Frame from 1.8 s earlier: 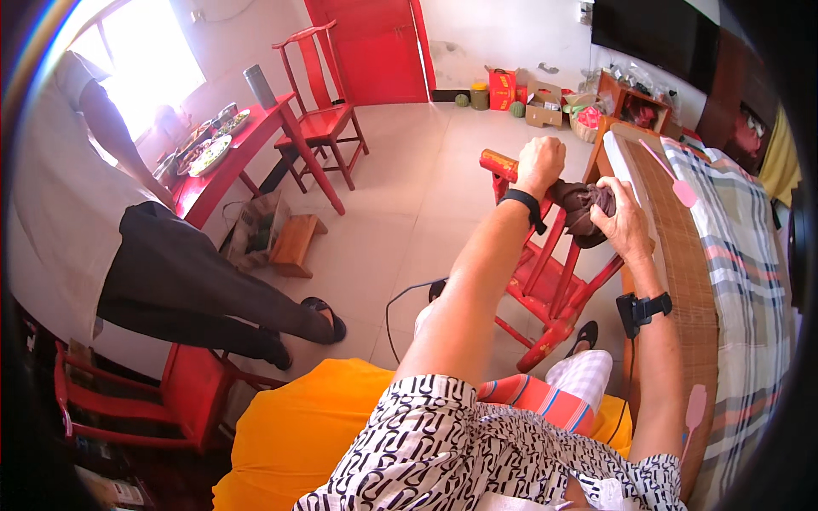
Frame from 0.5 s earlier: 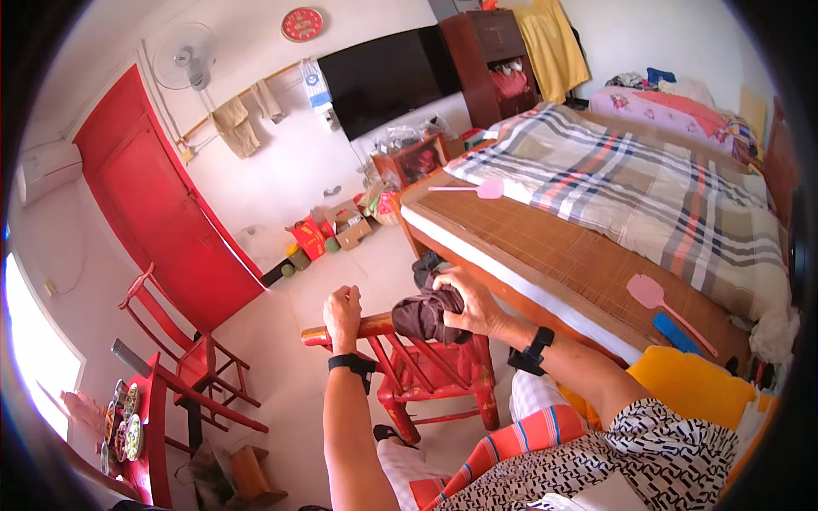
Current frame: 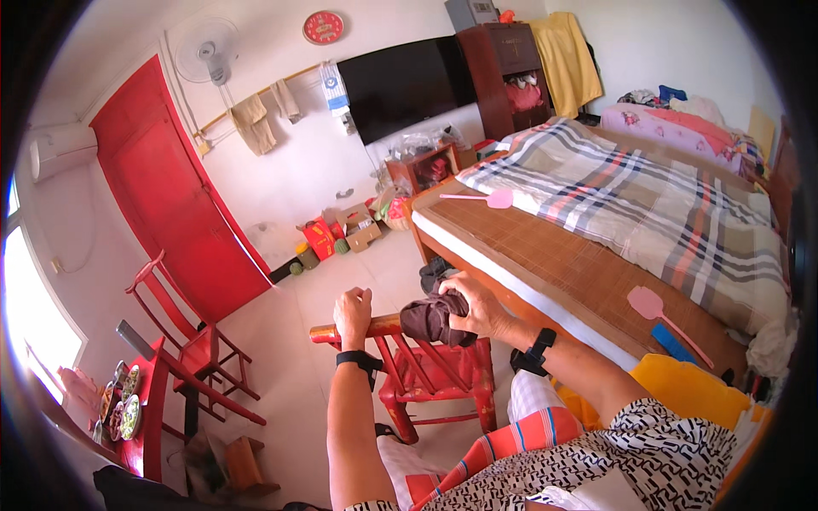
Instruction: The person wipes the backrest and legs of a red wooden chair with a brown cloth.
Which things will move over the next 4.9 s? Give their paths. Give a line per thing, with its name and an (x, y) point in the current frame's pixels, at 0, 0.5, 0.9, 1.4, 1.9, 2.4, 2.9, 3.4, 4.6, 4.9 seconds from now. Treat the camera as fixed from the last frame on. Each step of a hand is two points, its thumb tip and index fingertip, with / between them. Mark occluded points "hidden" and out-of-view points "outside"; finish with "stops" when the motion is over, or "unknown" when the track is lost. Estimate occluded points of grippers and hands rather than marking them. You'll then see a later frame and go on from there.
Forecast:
brown cloth: (435, 319) (412, 323) (404, 321) (420, 315) (428, 319) (428, 303) (362, 304) (326, 312) (300, 329) (316, 314)
left hand: (367, 290)/(364, 297) (372, 288)/(367, 294) (372, 284)/(368, 293) (414, 283)/(409, 274) (440, 324)/(412, 287) (439, 298)/(409, 288) (363, 301)/(338, 295) (315, 300)/(311, 296) (282, 321)/(281, 325) (334, 323)/(308, 310)
right hand: (449, 315)/(445, 289) (419, 314)/(419, 293) (407, 309)/(410, 291) (406, 288)/(413, 270) (415, 284)/(415, 274) (427, 266)/(429, 264) (435, 279)/(435, 275) (437, 281)/(443, 286) (424, 286)/(433, 295) (434, 283)/(443, 290)

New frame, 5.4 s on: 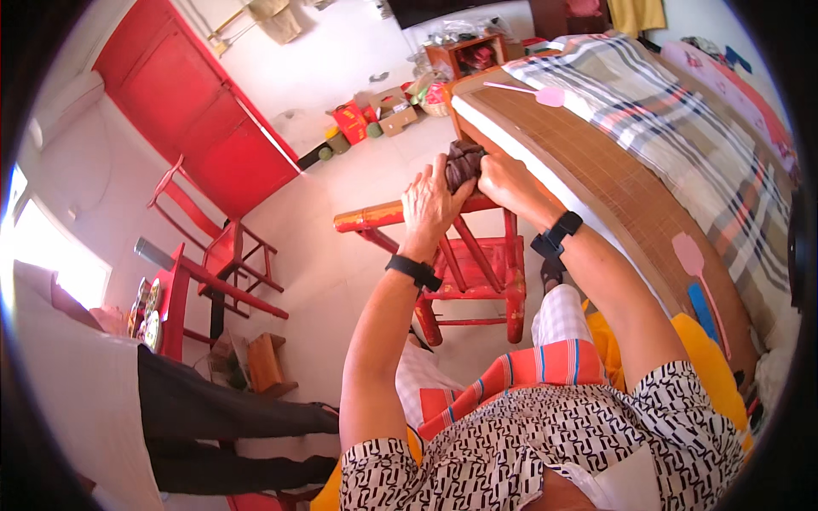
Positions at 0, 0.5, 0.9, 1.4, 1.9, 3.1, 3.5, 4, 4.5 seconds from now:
brown cloth: (461, 166) (456, 156) (460, 167) (456, 161) (454, 163) (417, 149) (414, 146) (445, 156) (423, 162)
small red wooden chair with worn paint: (467, 259) (463, 256) (469, 261) (466, 259) (465, 261) (520, 256) (526, 253) (487, 250) (457, 253)
left hand: (471, 181)/(444, 159) (467, 167)/(438, 156) (468, 175)/(439, 166) (465, 168)/(438, 167) (463, 169)/(437, 170) (430, 155)/(410, 144) (430, 148)/(417, 140) (455, 161)/(434, 149) (432, 167)/(406, 162)
right hand: (483, 171)/(488, 175) (479, 168)/(486, 171) (479, 182)/(488, 180) (472, 174)/(485, 179) (471, 176)/(482, 178) (433, 165)/(437, 168) (438, 160)/(435, 162) (465, 171)/(470, 175) (456, 170)/(470, 171)

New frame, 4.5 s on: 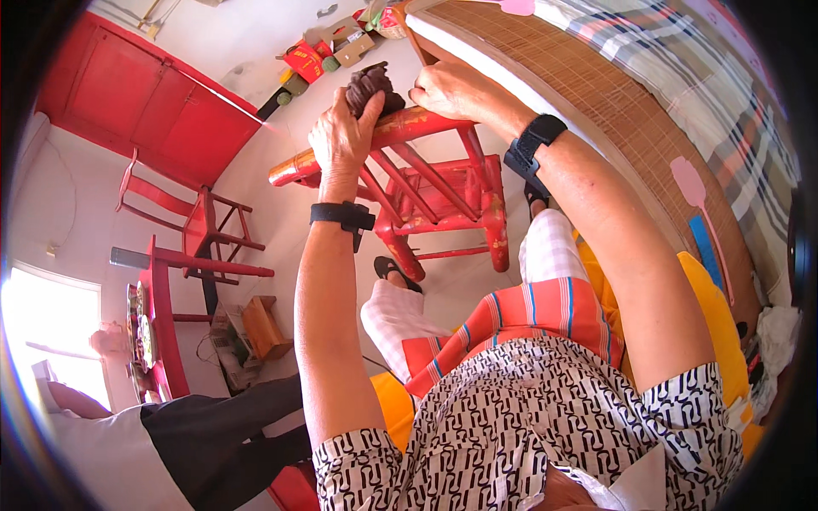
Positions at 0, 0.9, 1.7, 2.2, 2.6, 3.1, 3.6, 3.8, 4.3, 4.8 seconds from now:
brown cloth: (371, 92) (249, 178) (391, 224) (474, 213) (473, 248) (350, 99) (405, 115) (408, 106) (409, 98) (406, 96)
small red wooden chair with worn paint: (428, 192) (434, 191) (436, 182) (432, 176) (441, 172) (450, 188) (447, 195) stops
left hand: (382, 95)/(351, 95) (227, 188)/(232, 185) (393, 217)/(378, 222) (490, 224)/(455, 211) (477, 249)/(464, 226) (384, 107)/(346, 90) (432, 139)/(407, 85) (437, 134)/(411, 82) (431, 101)/(402, 81) (427, 90)/(404, 80)
right hand: (413, 94)/(431, 93) (419, 86)/(445, 90) (434, 116)/(442, 86) (449, 102)/(463, 77) (464, 96)/(479, 75) (470, 123)/(479, 96) (435, 149)/(453, 113) (439, 143)/(457, 109) (438, 140)/(460, 104) (435, 136)/(455, 103)

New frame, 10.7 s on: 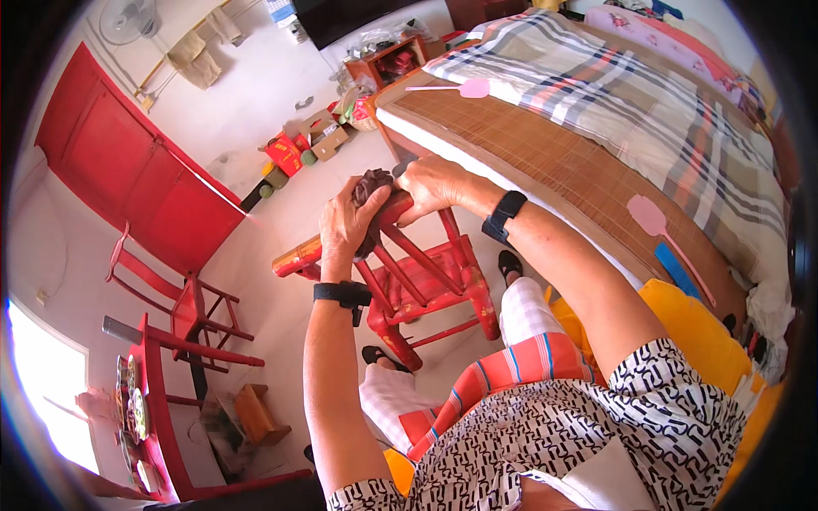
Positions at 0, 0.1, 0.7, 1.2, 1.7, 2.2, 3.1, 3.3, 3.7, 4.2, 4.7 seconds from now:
brown cloth: (372, 194) (371, 193) (372, 198) (336, 216) (291, 243) (294, 245) (392, 198) (390, 199) (384, 219) (378, 221) (385, 219)
left hand: (388, 189)/(369, 183) (388, 187)/(369, 184) (389, 204)/(358, 184) (349, 220)/(321, 200) (293, 231)/(281, 223) (292, 232)/(284, 229) (413, 194)/(377, 180) (405, 200)/(374, 182) (377, 208)/(366, 190) (359, 188)/(355, 204) (371, 196)/(367, 192)

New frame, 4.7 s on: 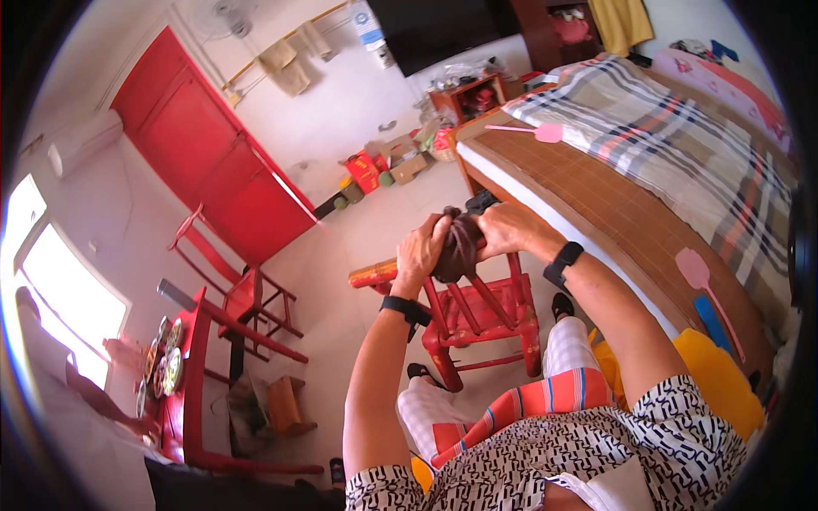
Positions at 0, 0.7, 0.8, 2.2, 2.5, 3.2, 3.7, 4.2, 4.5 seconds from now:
brown cloth: (456, 245) (470, 245) (471, 243) (432, 262) (457, 260) (512, 246) (511, 248) (504, 227) (502, 229)
left hand: (448, 223)/(444, 219) (470, 273)/(448, 223) (470, 273)/(448, 222) (425, 277)/(411, 255) (426, 275)/(408, 251) (420, 276)/(406, 260) (419, 272)/(405, 256) stops
right hand: (475, 258)/(487, 232) (480, 261)/(489, 234) (480, 260)/(489, 234) (436, 267)/(434, 226) (468, 262)/(451, 233) (504, 251)/(492, 234) (506, 253)/(487, 223) (490, 226)/(478, 210) (467, 238)/(459, 229)

